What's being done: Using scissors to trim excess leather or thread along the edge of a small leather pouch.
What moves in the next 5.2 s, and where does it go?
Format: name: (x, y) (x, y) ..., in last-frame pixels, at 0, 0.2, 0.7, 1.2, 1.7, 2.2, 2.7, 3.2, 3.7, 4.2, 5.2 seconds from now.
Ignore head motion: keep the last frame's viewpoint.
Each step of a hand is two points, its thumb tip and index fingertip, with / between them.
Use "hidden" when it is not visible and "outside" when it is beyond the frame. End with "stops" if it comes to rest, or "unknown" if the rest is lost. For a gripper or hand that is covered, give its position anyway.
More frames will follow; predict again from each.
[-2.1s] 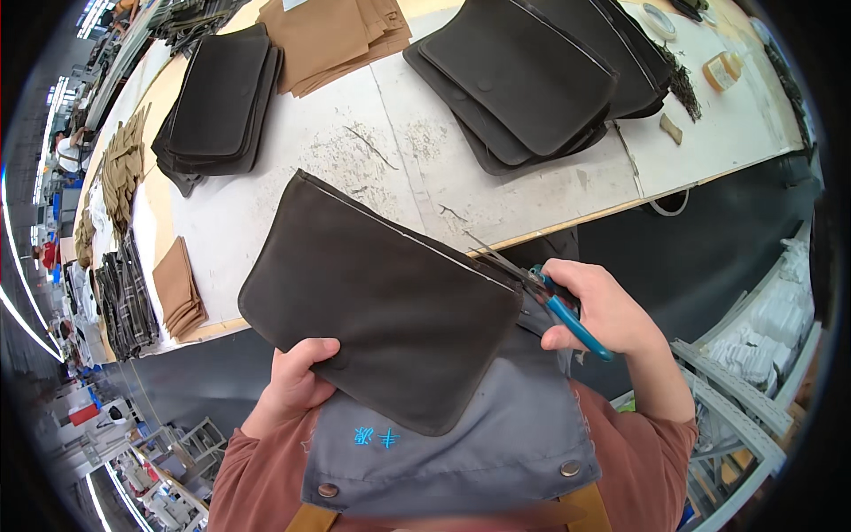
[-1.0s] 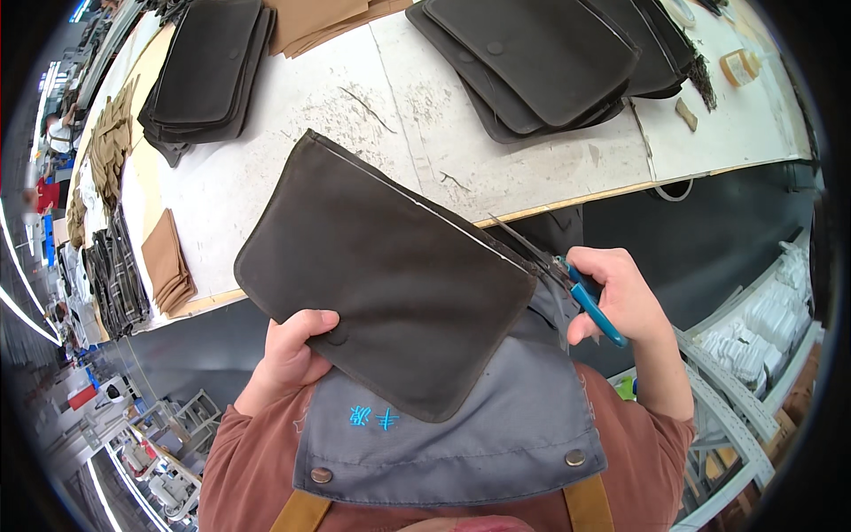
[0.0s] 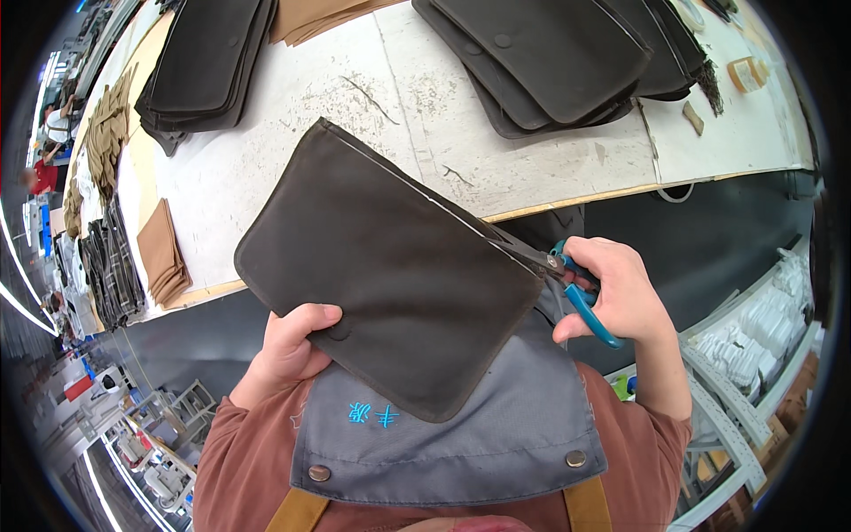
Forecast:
teal-handled scissors: (564, 275) (564, 274) (576, 244) (609, 232) (645, 233) (665, 259) (542, 111) (597, 88) (599, 70) (638, 27) (581, 210)
dark leather pouch: (387, 273) (388, 273) (389, 267) (201, 54) stops
dark leather pouch: (545, 47) (545, 47) (545, 47) (545, 47) (545, 47) (545, 47) (558, 18) (608, 7) (611, 3) outside (360, 184)
stack of dark leather pouches: (527, 66) (527, 66) (527, 66) (527, 66) (527, 66) (527, 66) (542, 34) (606, 22) (612, 19) (612, 30) (612, 30)
left hand: (328, 311)/(344, 264) (329, 312)/(343, 264) (331, 305)/(348, 267) (219, 81)/(257, 73) (516, 314)/(564, 272) (464, 67)/(453, 9) (504, 107)/(470, 42) (561, 150)/(553, 77) (561, 92)/(566, 54) (581, 103)/(577, 56) (332, 231)/(374, 213)
right hand: (546, 344)/(585, 276) (548, 343)/(591, 283) (556, 319)/(586, 274) (621, 273)/(593, 257) (649, 260)/(617, 255) (632, 276)/(641, 265) (558, 126)/(571, 108) (607, 92)/(616, 89) (613, 80)/(624, 74) (638, 35)/(649, 31) (508, 224)/(552, 194)

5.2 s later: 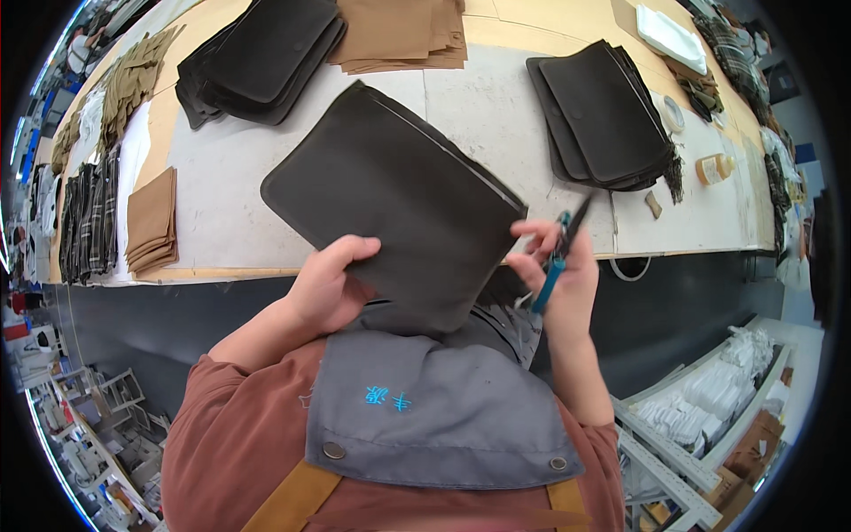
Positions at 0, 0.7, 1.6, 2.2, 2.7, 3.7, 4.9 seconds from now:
teal-handled scissors: (558, 255) (557, 284) (549, 324) (548, 325) (547, 315) (546, 305) (542, 298)
dark leather pouch: (396, 206) (389, 248) (398, 258) (400, 255) (404, 257) (407, 255) (413, 255)
left hand: (367, 237)/(402, 232) (354, 278)/(367, 250) (365, 291)/(378, 259) (369, 287)/(382, 258) (373, 291)/(386, 260) (383, 288)/(394, 262) (390, 290)/(403, 265)
right hand: (506, 258)/(538, 243) (537, 313)/(544, 292) (537, 360)/(560, 338) (531, 362)/(566, 338) (529, 350)/(557, 322) (526, 343)/(562, 316) (515, 329)/(556, 302)

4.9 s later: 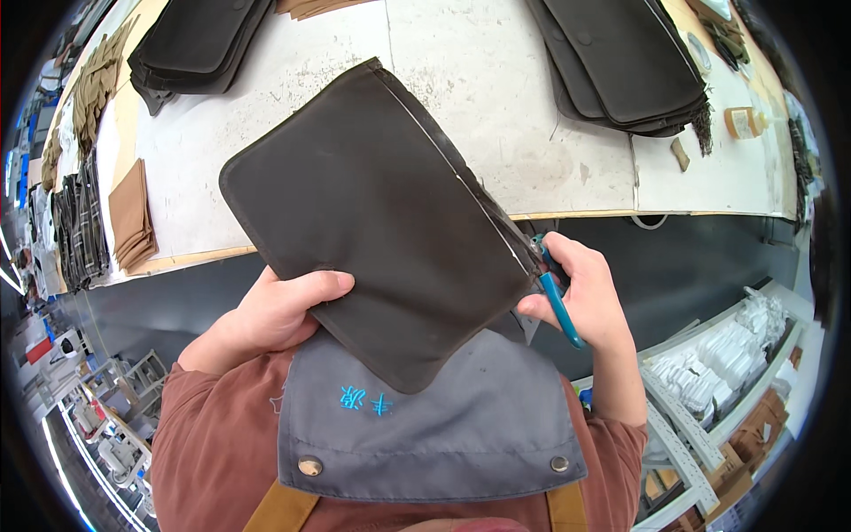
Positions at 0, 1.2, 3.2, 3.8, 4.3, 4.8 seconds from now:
teal-handled scissors: (544, 270) (541, 266) (538, 251) (531, 240) stops
dark leather pouch: (375, 226) (376, 225) (374, 213) stops
left hand: (344, 276)/(365, 239) (350, 275)/(374, 242) (355, 268)/(378, 242) (356, 269)/(380, 246) stops
right hand: (508, 310)/(562, 274) (504, 308)/(559, 277) (499, 291)/(559, 265) (492, 279)/(551, 251) (486, 268)/(548, 250) (489, 271)/(551, 252)

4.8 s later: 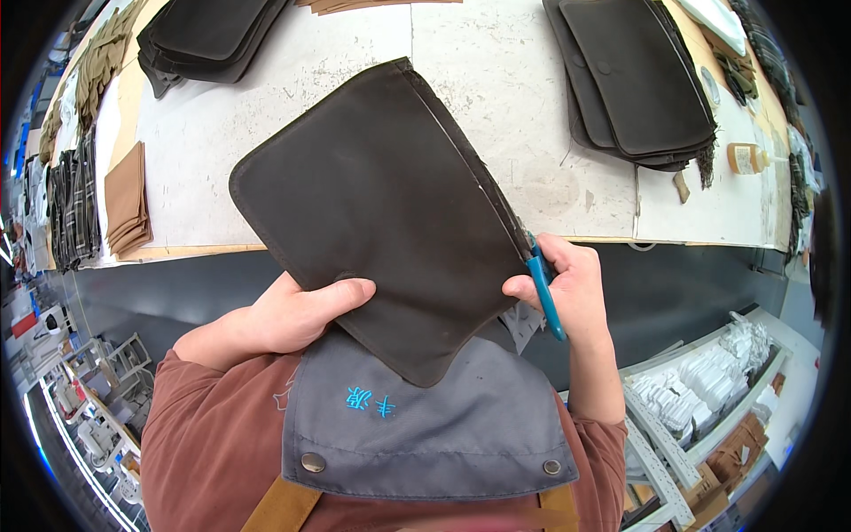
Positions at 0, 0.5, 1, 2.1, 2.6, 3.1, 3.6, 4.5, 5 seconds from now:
teal-handled scissors: (535, 261) (530, 241) (532, 240) (527, 217) (527, 215) (520, 193) (520, 191) (515, 172) (513, 173)
dark leather pouch: (383, 221) (387, 221) (387, 218) (393, 217) (392, 216) (396, 217) (397, 214) (401, 219) (401, 220)
right hand: (492, 291)/(551, 275) (487, 273)/(543, 256) (487, 271)/(548, 263) (481, 245)/(541, 241) (482, 245)/(540, 241) (474, 222)/(533, 217) (476, 221)/(533, 219) (470, 205)/(530, 193) (467, 203)/(533, 204)

